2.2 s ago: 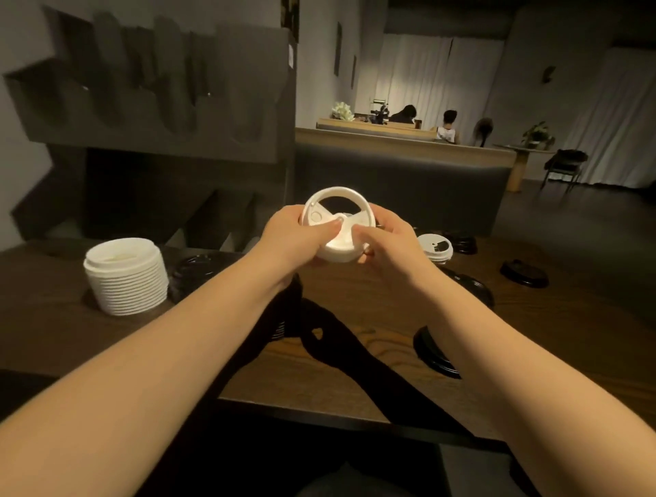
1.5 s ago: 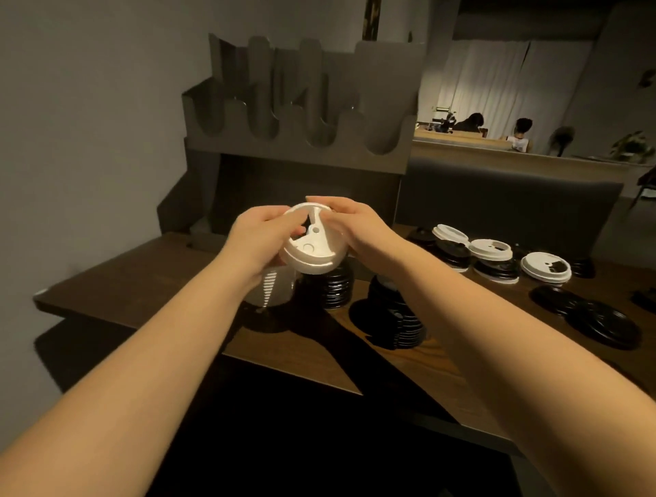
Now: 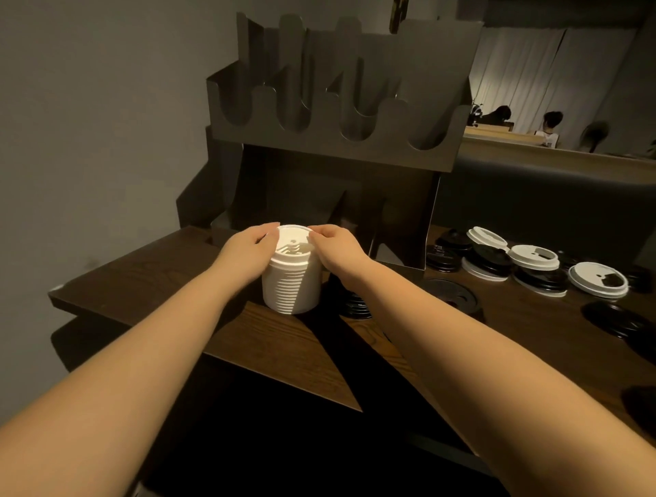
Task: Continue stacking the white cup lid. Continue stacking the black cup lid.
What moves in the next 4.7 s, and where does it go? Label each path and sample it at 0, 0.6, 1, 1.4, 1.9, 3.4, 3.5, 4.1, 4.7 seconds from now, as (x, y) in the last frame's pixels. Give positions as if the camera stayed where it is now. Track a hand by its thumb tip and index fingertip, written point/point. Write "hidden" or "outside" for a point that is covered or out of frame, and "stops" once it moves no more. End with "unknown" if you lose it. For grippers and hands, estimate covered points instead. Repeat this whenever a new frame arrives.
black cup lid: (641, 408) (641, 408) (641, 408) (641, 408) (641, 408) (590, 329) (588, 328) (606, 331) (597, 324)
black cup lid: outside outside outside outside outside (630, 347) (628, 350) (624, 338) (612, 329)
left hand: (277, 228)/(280, 220) (282, 217)/(268, 218) (289, 213)/(298, 215) (397, 212)/(391, 207) (632, 298)/(607, 290) (627, 333)/(603, 316) (624, 330)/(600, 315) (625, 304)/(628, 315) (609, 305)/(645, 321)
right hand: (312, 232)/(307, 228) (303, 222)/(309, 229) (323, 222)/(319, 216) (433, 212)/(408, 224) (641, 278)/(588, 302) outside outside outside outside

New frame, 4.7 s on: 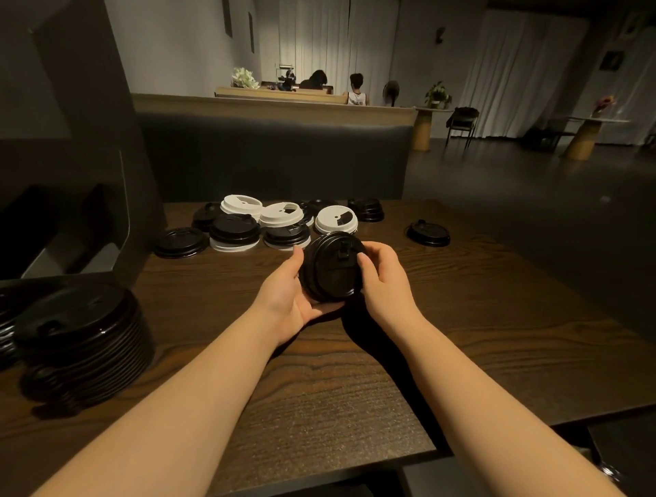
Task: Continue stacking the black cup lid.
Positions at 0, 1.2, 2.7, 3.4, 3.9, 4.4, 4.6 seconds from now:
black cup lid: (310, 268) (294, 265) (293, 262) (304, 261) (302, 255) hidden hidden
black cup lid: (335, 265) (295, 262) (294, 259) (307, 258) (309, 254) hidden hidden
black cup lid: hidden (345, 258) (332, 317) (354, 267) (328, 257) (336, 266) (331, 265)
left hand: (300, 251)/(329, 256) (296, 261)/(285, 246) (295, 254)/(286, 248) (301, 243)/(306, 245) (303, 236)/(311, 230) (305, 234)/(319, 239) (337, 264)/(326, 246)
right hand: (361, 251)/(358, 241) (354, 263)/(356, 248) (311, 317)/(323, 271) (373, 242)/(366, 263) (331, 270)/(334, 277) (333, 269)/(352, 254) (332, 271)/(353, 254)

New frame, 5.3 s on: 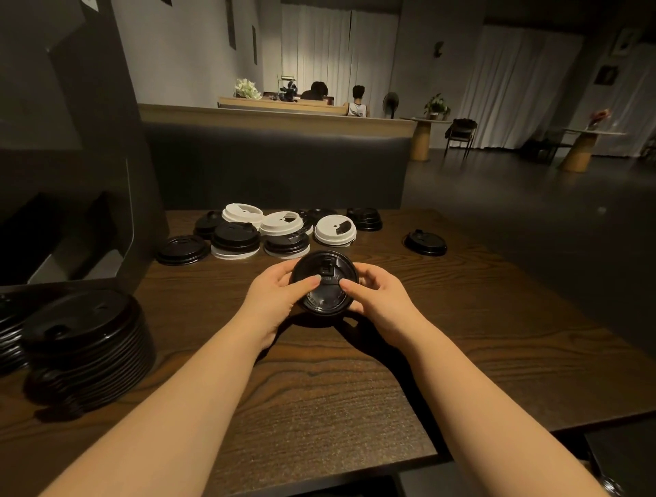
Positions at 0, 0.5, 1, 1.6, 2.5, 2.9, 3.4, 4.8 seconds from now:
black cup lid: (325, 282) (328, 284) (324, 277) (331, 270) (313, 279) (178, 240) outside (39, 288)
short stack of black lids: hidden hidden hidden hidden outside outside outside (6, 387)
left hand: (319, 279)/(315, 259) (322, 285)/(322, 274) (319, 289)/(311, 263) (321, 286)/(314, 268) (309, 269)/(312, 269) (173, 215)/(185, 212) outside outside/(10, 315)
right hand: (339, 284)/(338, 267) (340, 288)/(340, 270) (339, 293)/(341, 266) (346, 274)/(345, 258) (328, 276)/(312, 265) (206, 255)/(201, 230) (9, 260)/(34, 200) (64, 292)/(105, 247)

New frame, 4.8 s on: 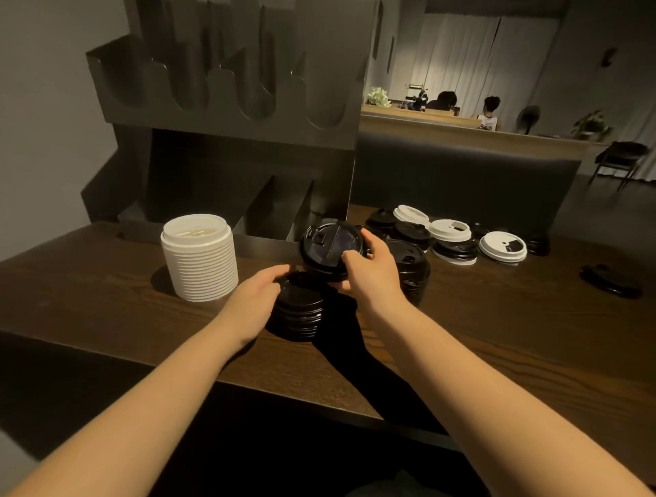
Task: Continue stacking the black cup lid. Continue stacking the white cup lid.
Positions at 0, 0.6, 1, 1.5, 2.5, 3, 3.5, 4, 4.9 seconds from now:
black cup lid: (334, 247) (309, 282) (310, 278) (310, 284) (307, 277) (306, 273) hidden hidden hidden
short stack of black lids: (299, 308) (308, 314) (308, 310) (306, 311) (297, 290) stops
black cup lid: (611, 281) (611, 281) (611, 281) (611, 281) (611, 281) (611, 281) (611, 281) (590, 276) (514, 295)
white cup lid: (503, 245) (503, 245) (503, 245) (503, 245) (503, 245) (503, 245) (503, 245) (503, 245) (539, 255)
left hand: (274, 282)/(288, 261) (303, 281)/(294, 255) (281, 266)/(287, 253) (283, 271)/(304, 268) (301, 235)/(305, 245) (506, 260)/(516, 280) (515, 267)/(510, 282) (501, 258)/(502, 268) (503, 263)/(500, 285)
right hand: (343, 253)/(359, 226) (319, 280)/(339, 293) (341, 280)/(327, 276) (341, 287)/(326, 276) (360, 244)/(335, 242) (537, 270)/(494, 284) (577, 282)/(564, 296) (579, 278)/(588, 276) (532, 257)/(521, 271)

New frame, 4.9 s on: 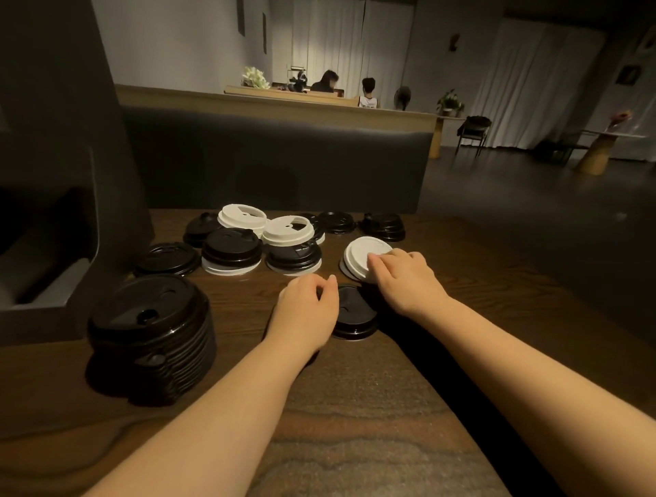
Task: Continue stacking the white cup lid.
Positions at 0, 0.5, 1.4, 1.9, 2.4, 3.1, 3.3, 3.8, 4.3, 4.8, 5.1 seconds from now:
black cup lid: (352, 312) (310, 293) hidden hidden (234, 328) stops
white cup lid: (368, 256) (442, 284) (442, 284) (442, 284) (442, 284) (442, 284) (442, 284) (442, 284) (446, 264) (355, 303) (328, 299)
black flip-tab cup lid: (294, 255) (294, 255) (358, 284) (340, 282) (330, 272) (336, 296) (333, 296) (321, 284) (330, 336) (329, 380) (329, 380)
white cup lid: (352, 274) (374, 284) (426, 309) stops
left hand: (334, 272)/(335, 301) (332, 297)/(291, 263) (282, 278)/(286, 265) (305, 262)/(296, 240) (312, 275)/(301, 261) (326, 287)/(333, 284) (324, 283)/(326, 269) (306, 271)/(311, 258) (313, 293)/(303, 281) (304, 248)/(324, 270) (304, 270)/(317, 268)
right hand: (372, 253)/(369, 269) (311, 227)/(308, 250) (336, 298)/(359, 277) (327, 319)/(339, 242) (332, 304)/(352, 237) (354, 277)/(347, 266) (357, 276)/(345, 268) (416, 248)/(418, 230) (423, 266)/(465, 239) (352, 320)/(355, 234) (341, 292)/(351, 246)

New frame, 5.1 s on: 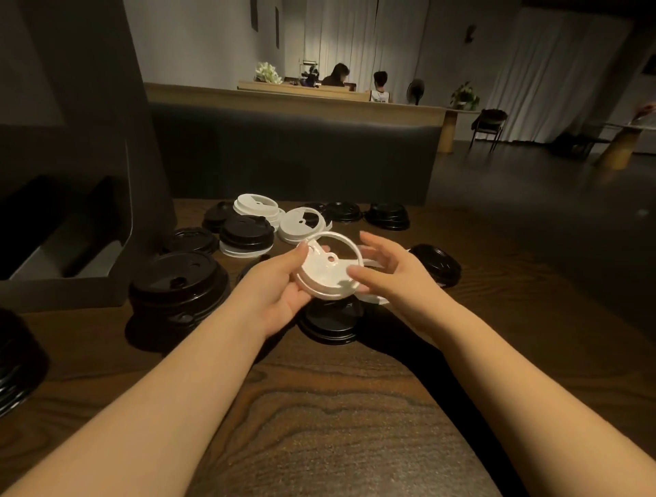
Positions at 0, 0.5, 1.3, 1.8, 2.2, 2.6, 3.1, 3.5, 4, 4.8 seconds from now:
white cup lid: (329, 265) (307, 250) (301, 246) (319, 251) (313, 247) (308, 256) (301, 264) (332, 269) (317, 260) (309, 248)
white cup lid: (373, 292) (369, 280) (371, 261) (345, 249) (340, 245) (334, 256) (330, 263) (333, 264) (317, 255) (308, 243)
black cup lid: (437, 263) (437, 263) (437, 263) (437, 263) (437, 263) (437, 263) (437, 263) (437, 263) (465, 265) (406, 257)
white cup lid: (411, 275) (411, 275) (411, 275) (411, 275) (411, 275) (411, 275) (411, 275) (413, 266) (414, 259) (356, 283)
left hand: (310, 249)/(322, 248) (305, 250)/(305, 239) (295, 241)/(296, 237) (317, 234)/(333, 229) (305, 230)/(344, 227) (297, 232)/(342, 240) (289, 226)/(334, 235) (332, 252)/(332, 243) (324, 251)/(319, 238) (314, 240)/(308, 230)
right hand: (343, 268)/(353, 230) (365, 277)/(389, 264) (363, 280)/(379, 229) (340, 275)/(354, 218) (334, 277)/(354, 212) (337, 291)/(343, 218) (341, 299)/(336, 225) (349, 268)/(343, 241) (406, 255)/(418, 236) (397, 265)/(414, 244)

